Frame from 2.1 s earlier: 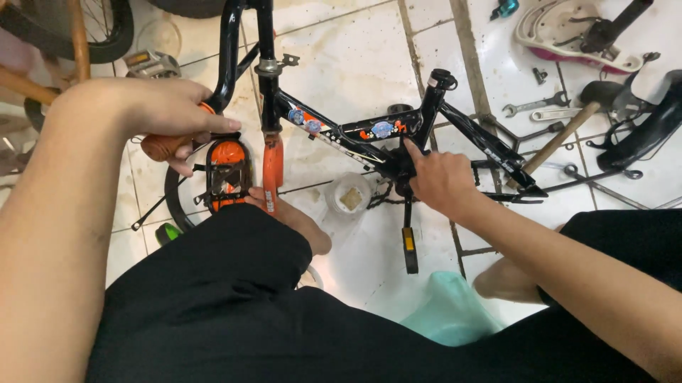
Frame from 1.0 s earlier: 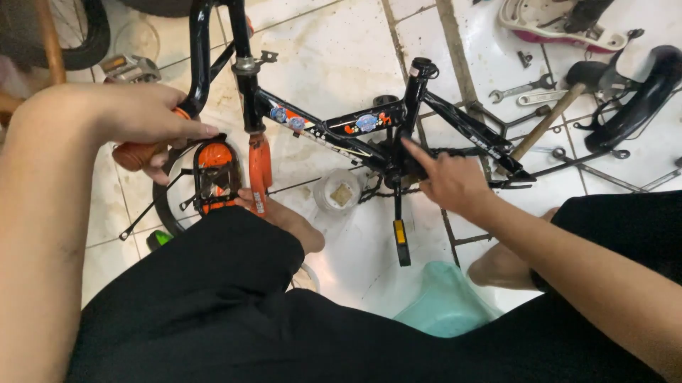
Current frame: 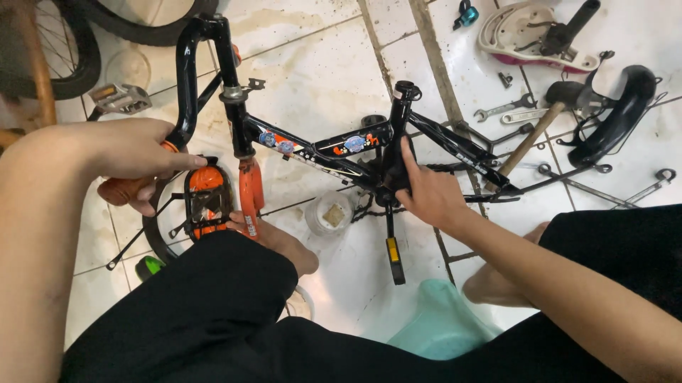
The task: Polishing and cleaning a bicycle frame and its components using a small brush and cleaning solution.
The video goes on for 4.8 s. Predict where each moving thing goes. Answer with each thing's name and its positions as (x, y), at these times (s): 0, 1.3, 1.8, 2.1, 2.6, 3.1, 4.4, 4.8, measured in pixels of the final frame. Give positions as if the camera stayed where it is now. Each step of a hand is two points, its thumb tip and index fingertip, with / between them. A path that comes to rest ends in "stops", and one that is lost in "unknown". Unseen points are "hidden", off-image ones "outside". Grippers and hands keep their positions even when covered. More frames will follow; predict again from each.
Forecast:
dark polishing cloth: (396, 170) (376, 176) (383, 161) (390, 170) (389, 164) (383, 150) (339, 165) (354, 175)
left hand: (196, 159)/(164, 179) (185, 168)/(171, 189) (191, 170)/(174, 183) (193, 168)/(163, 188) (194, 169)/(165, 192) (197, 163)/(169, 179) (189, 172)/(160, 189) (189, 167)/(160, 171)
right hand: (406, 188)/(410, 133) (388, 190)/(373, 138) (396, 179)/(386, 122) (401, 189)/(400, 134) (399, 184)/(395, 126) (382, 168)/(395, 109) (356, 179)/(325, 143) (370, 191)/(342, 154)

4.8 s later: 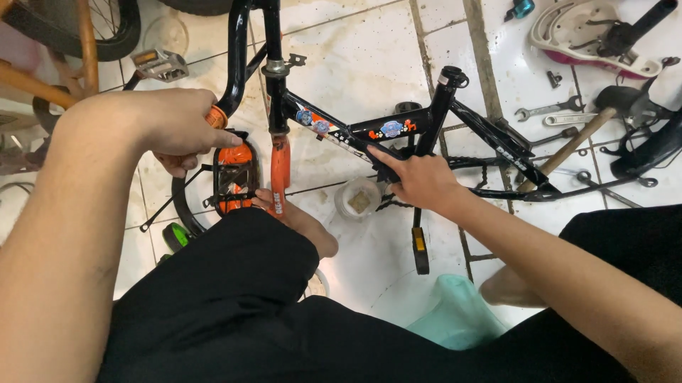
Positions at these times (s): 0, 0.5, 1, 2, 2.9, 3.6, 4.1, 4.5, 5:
dark polishing cloth: (384, 166) (398, 167) (396, 176) (418, 169) (410, 176) (425, 174) (428, 164) (429, 178) (440, 209)
left hand: (231, 142)/(202, 143) (234, 142)/(204, 147) (231, 145)/(199, 160) (221, 141)/(200, 163) (228, 148)/(199, 160) (230, 149)/(198, 168) (227, 149)/(208, 145) (221, 144)/(194, 168) (212, 162)/(198, 163)
right hand: (397, 183)/(373, 144) (407, 186)/(395, 145) (402, 196)/(395, 146) (424, 156)/(409, 152) (427, 189)/(408, 152) (439, 184)/(429, 138) (441, 172)/(418, 137) (447, 186)/(419, 152) (450, 237)/(447, 184)

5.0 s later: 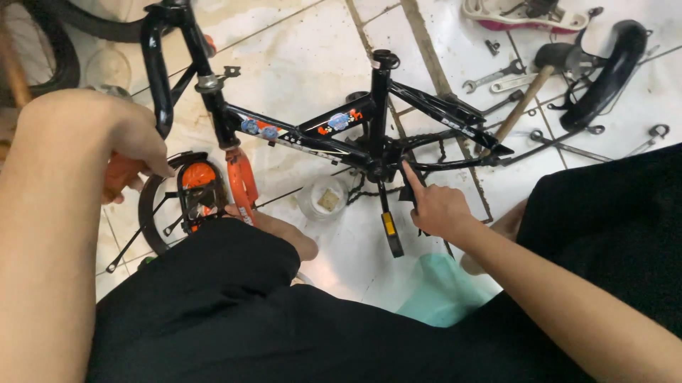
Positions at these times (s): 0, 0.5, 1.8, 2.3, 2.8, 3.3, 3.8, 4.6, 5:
black child's bicycle frame with handlebar and orange fork: (295, 131) (301, 129) (296, 137) (292, 139) (295, 139) (300, 136) (312, 131) (314, 121) (313, 124)
dark polishing cloth: (408, 185) (422, 197) (457, 195) (484, 183) (475, 179) (472, 175) (493, 170) (454, 147) (436, 148)
left hand: (164, 171)/(152, 174) (152, 168)/(135, 150) (175, 154)/(165, 160) (172, 156)/(160, 163) (173, 156)/(160, 162) (179, 145)/(155, 164) (206, 141)/(176, 144) (195, 142)/(163, 154) (198, 143)/(166, 153)
right hand: (422, 210)/(411, 159) (425, 224)/(440, 169) (459, 194)/(498, 179) (480, 187)/(529, 166) (471, 191)/(511, 154) (468, 190)/(510, 148) (478, 181)/(531, 148) (442, 163)/(490, 118) (428, 166)/(468, 116)

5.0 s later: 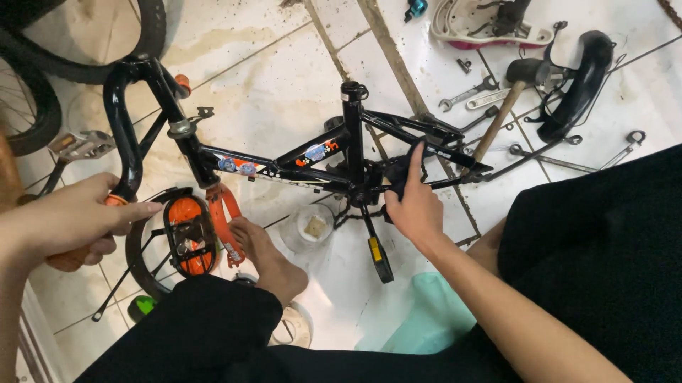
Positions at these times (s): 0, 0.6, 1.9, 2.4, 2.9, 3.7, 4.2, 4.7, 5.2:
black child's bicycle frame with handlebar and orange fork: (274, 164) (270, 166) (256, 173) (239, 171) (230, 180) (221, 192) (204, 200) (184, 203) (188, 200)
dark polishing cloth: (399, 174) (374, 166) (336, 166) (301, 180) (293, 183) (287, 191) (274, 196) (229, 172) (215, 169)
left hand: (155, 199)/(123, 213) (149, 210)/(121, 227) (131, 225)/(125, 232) (111, 232)/(96, 246) (120, 221)/(110, 235) (120, 222)/(114, 239) (118, 229)/(98, 250) (112, 232)/(82, 264) (106, 233)/(94, 260)
right hand: (393, 193)/(426, 142) (380, 185)/(396, 127) (346, 184)/(332, 124) (322, 196)/(286, 155) (310, 193)/(271, 169) (304, 203)/(271, 176) (291, 202)/(249, 178) (254, 184)/(215, 167) (239, 175)/(197, 160)

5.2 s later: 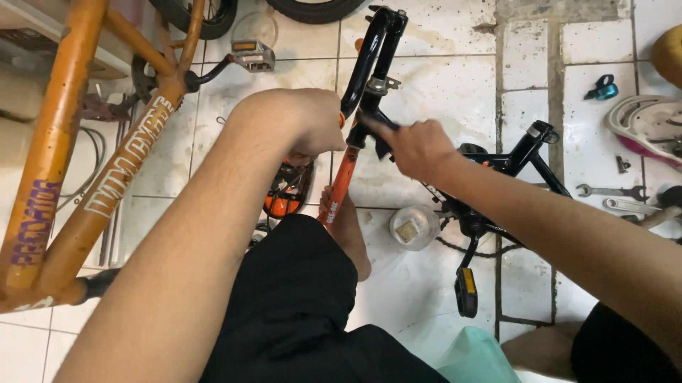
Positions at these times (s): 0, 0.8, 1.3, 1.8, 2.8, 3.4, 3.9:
dark polishing cloth: (382, 136) (376, 133) (382, 133) (364, 155) (416, 157) (380, 150) (441, 186)
left hand: (327, 147)/(310, 164) (328, 146)/(310, 160) (329, 150)/(311, 166) (330, 146)/(312, 163) (326, 143)/(314, 160) (315, 139)/(317, 118) (314, 135)/(315, 113)
right hand: (401, 153)/(370, 120) (391, 157)/(367, 114) (395, 162)/(382, 113) (383, 167)/(355, 136) (429, 183)/(408, 139) (398, 169)/(373, 127) (449, 207)/(439, 158)

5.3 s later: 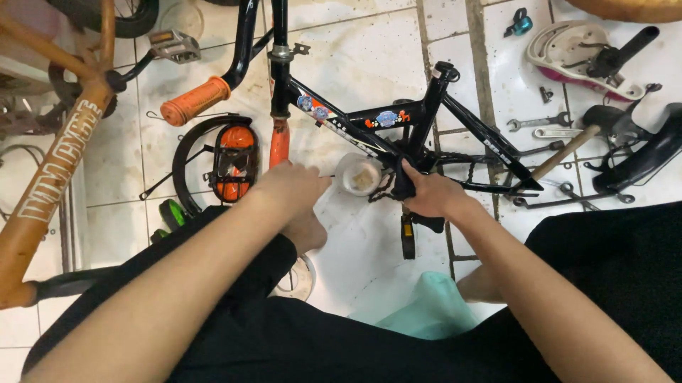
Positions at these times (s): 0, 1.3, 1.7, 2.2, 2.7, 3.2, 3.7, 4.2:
dark polishing cloth: (411, 191) (420, 190) (416, 191) (421, 198) (431, 187) stops
left hand: (306, 200)/(320, 181) (343, 223)/(342, 211) (300, 141)/(300, 131) (249, 104)/(199, 104) (208, 115)/(189, 131) (213, 97)/(200, 111) (217, 96)/(204, 106) (217, 105)/(210, 117)
right hand: (411, 203)/(408, 165) (419, 195)/(410, 170) (416, 197)/(405, 171) (423, 211)/(411, 177) (426, 200)/(431, 160) (423, 179)/(423, 166) (423, 175)/(424, 169) (430, 171)/(429, 167)

